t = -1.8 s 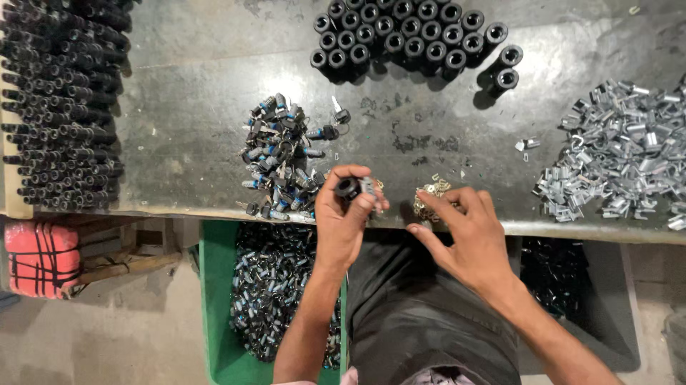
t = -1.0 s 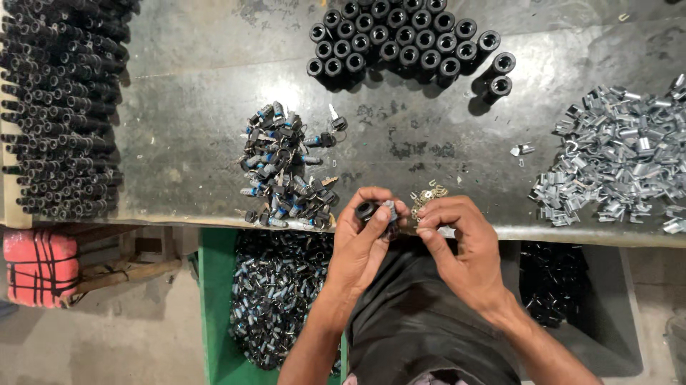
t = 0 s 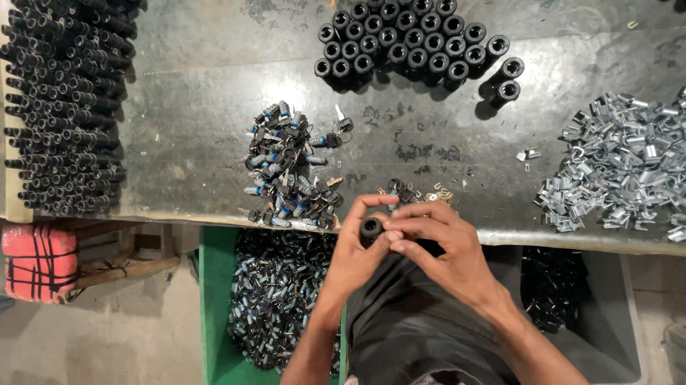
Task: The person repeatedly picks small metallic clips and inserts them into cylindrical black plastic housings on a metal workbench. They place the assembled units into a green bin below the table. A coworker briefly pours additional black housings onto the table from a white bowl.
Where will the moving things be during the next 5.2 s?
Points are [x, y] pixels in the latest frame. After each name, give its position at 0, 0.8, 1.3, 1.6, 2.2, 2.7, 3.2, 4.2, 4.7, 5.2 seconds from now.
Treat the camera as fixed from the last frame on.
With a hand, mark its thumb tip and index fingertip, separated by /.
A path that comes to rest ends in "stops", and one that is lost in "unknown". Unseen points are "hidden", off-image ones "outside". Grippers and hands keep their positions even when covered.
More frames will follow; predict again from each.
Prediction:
black cylindrical housing: [371, 229] [404, 247] [399, 244] [385, 261] [347, 185] [347, 185] [347, 185] [374, 222] [383, 230] hidden
grey and blue lock core with keys: [399, 192] [399, 192] [399, 192] [399, 192] [399, 192] [341, 224] [391, 232] [411, 221] [411, 237] [414, 257]
left hand: [399, 234]/[391, 204] [400, 257]/[412, 230] [401, 252]/[405, 227] [396, 270]/[401, 239] [390, 209]/[373, 202] [343, 215]/[341, 208] [379, 233]/[390, 233] [393, 230]/[383, 204] [398, 247]/[396, 215] [386, 242]/[391, 233]
right hand: [398, 245]/[392, 225] [425, 256]/[418, 244] [429, 255]/[420, 243] [407, 283]/[402, 261] [436, 204]/[413, 185] [405, 243]/[404, 209] [408, 234]/[413, 225] [421, 232]/[406, 212] [423, 247]/[417, 233] [408, 264]/[405, 248]

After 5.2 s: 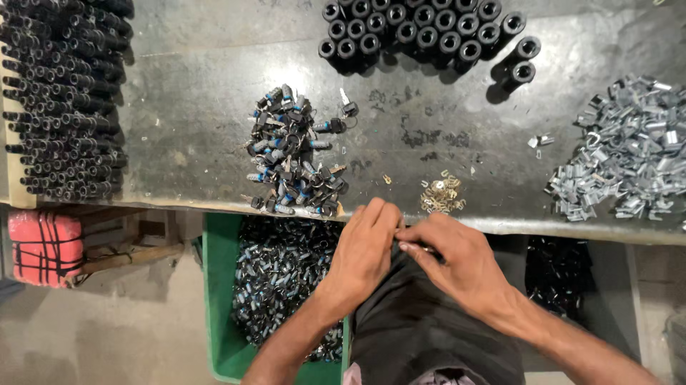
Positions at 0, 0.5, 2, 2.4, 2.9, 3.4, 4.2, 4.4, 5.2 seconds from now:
black cylindrical housing: hidden hidden hidden hidden [352, 197] [370, 202] [401, 210] [407, 216] [403, 180]
grey and blue lock core with keys: [418, 246] [419, 226] [421, 175] [430, 171] [463, 172] [498, 172] stops
left hand: [390, 230]/[395, 221] [403, 232]/[402, 218] [396, 197]/[396, 164] [429, 174]/[430, 161] [376, 73]/[367, 52] [373, 202]/[383, 184] [402, 214]/[397, 195] [403, 218]/[402, 202] [429, 185]/[418, 156]
right hand: [412, 253]/[409, 236] [410, 238]/[414, 223] [437, 182]/[440, 206] [444, 177]/[440, 205] [471, 184]/[465, 163] [416, 194]/[420, 175] [422, 214]/[418, 204] [425, 214]/[422, 202] [406, 229]/[405, 215]

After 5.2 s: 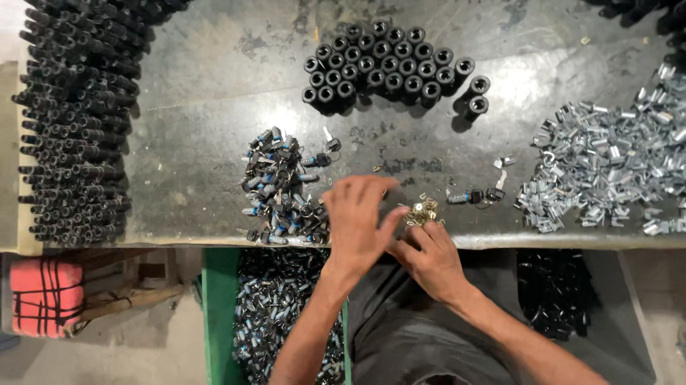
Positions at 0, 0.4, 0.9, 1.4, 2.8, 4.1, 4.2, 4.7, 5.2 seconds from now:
black cylindrical housing: [382, 211] [379, 195] [379, 195] [379, 195] [401, 230] hidden hidden hidden hidden
grey and blue lock core with keys: [463, 198] [476, 202] [445, 227] [431, 232] [421, 229] [418, 246] [424, 253] hidden hidden
grey and blue lock core with keys: [316, 161] [316, 161] [316, 161] [316, 161] [316, 161] [316, 161] [316, 161] [316, 161] [329, 177]
left hand: [405, 214]/[392, 189] [467, 208]/[467, 193] [434, 231]/[450, 212] [421, 236]/[436, 220] [410, 243]/[400, 215] [407, 254]/[415, 233] [410, 255]/[413, 235] [426, 260]/[423, 244] [311, 170]/[303, 152]
right hand: [391, 258]/[388, 244] [496, 244]/[501, 231] [456, 225]/[468, 221] [446, 234]/[458, 228] [433, 238]/[424, 227] [420, 261]/[422, 259] [424, 265]/[429, 259] [437, 261]/[436, 256] [412, 261]/[412, 229]

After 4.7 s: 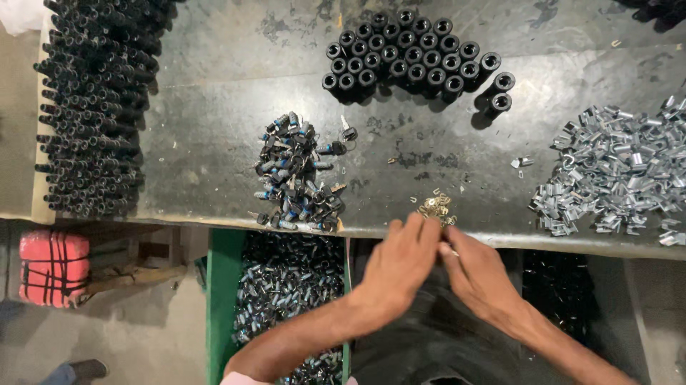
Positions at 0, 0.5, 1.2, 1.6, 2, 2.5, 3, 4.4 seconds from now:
grey and blue lock core with keys: [332, 149] [344, 163] [360, 183] [402, 210] [429, 214] [453, 203] [412, 217] hidden
black cylindrical housing: [367, 78] [367, 78] [367, 78] [367, 78] [367, 78] [370, 92] [402, 211] hidden
left hand: [436, 250]/[435, 234] [323, 154]/[316, 135] [350, 171]/[372, 161] [397, 213]/[399, 206] [421, 218]/[419, 214] [386, 105]/[375, 98] [409, 218]/[417, 193] [321, 140]/[327, 131]
right hand: [447, 252]/[446, 247] [421, 251]/[424, 219] [425, 225]/[420, 217] [413, 214]/[423, 209] [432, 215]/[423, 200] [452, 200]/[435, 196] [425, 230]/[423, 212] [415, 211]/[433, 187]

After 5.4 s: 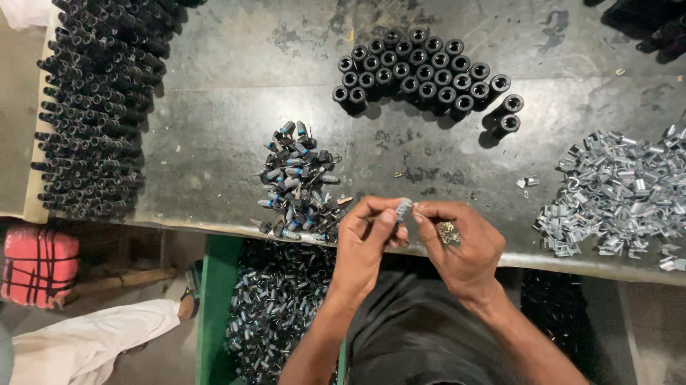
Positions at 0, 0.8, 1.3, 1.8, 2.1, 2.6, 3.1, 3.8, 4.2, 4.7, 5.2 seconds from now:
black cylindrical housing: [357, 96] [352, 86] [420, 203] hidden hidden hidden hidden hidden hidden hidden hidden
black cylindrical housing: [340, 95] [340, 95] [340, 95] [340, 95] [340, 95] [340, 95] [340, 95] [340, 95] [340, 95] [370, 152] [406, 219]
grey and blue lock core with keys: [403, 209] [458, 209] [438, 208] [446, 236] [460, 240] hidden hidden hidden hidden hidden hidden
grey and blue lock core with keys: hidden hidden hidden hidden hidden hidden hidden [400, 219] [416, 225] [453, 216] [425, 219]
left hand: [391, 214]/[401, 206] [366, 108]/[353, 95] [420, 209]/[422, 185] [425, 223]/[436, 208] [442, 267]/[457, 213] [341, 198]/[293, 172] [326, 162]/[328, 156] [388, 222]/[396, 217] [409, 238]/[412, 228] [346, 110]/[334, 100] [413, 228]/[416, 207]
right hand: [419, 215]/[428, 209] [461, 212]/[446, 204] [445, 218]/[442, 198] [436, 238]/[436, 227] [456, 252]/[453, 236] [449, 281]/[445, 260] [410, 260]/[410, 224] [420, 225]/[422, 217] [421, 230]/[425, 213] [454, 218]/[436, 214] [433, 225]/[428, 209]

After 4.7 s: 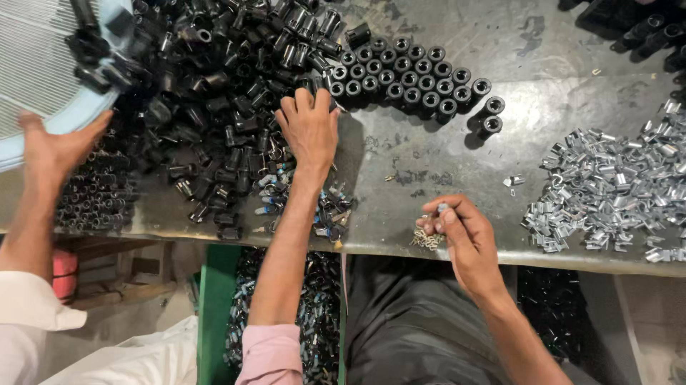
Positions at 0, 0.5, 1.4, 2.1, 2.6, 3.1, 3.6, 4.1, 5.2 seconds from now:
black cylindrical housing: [358, 151] [396, 214] hidden hidden hidden hidden hidden hidden hidden
black cylindrical housing: [448, 108] [448, 108] [448, 108] [448, 108] [448, 108] [448, 108] [438, 194] hidden hidden
grey and blue lock core with keys: [443, 210] [416, 214] hidden hidden hidden hidden hidden hidden hidden
grey and blue lock core with keys: hidden hidden hidden [313, 208] [408, 226] [491, 206] [470, 199] [433, 227] hidden
left hand: [336, 113]/[323, 103] [405, 224]/[406, 202] [442, 313]/[446, 275] [320, 216]/[309, 210] [399, 229]/[408, 222] [446, 163]/[432, 148] [446, 203]/[443, 176] [416, 221]/[424, 213] [362, 184]/[352, 178]
right hand: [444, 211]/[427, 208] [424, 220]/[419, 204] [505, 285]/[499, 264] [418, 255]/[416, 244] [421, 229]/[428, 221] [498, 212]/[485, 197] [482, 209]/[472, 186] [444, 248]/[442, 236] [458, 270]/[454, 235]

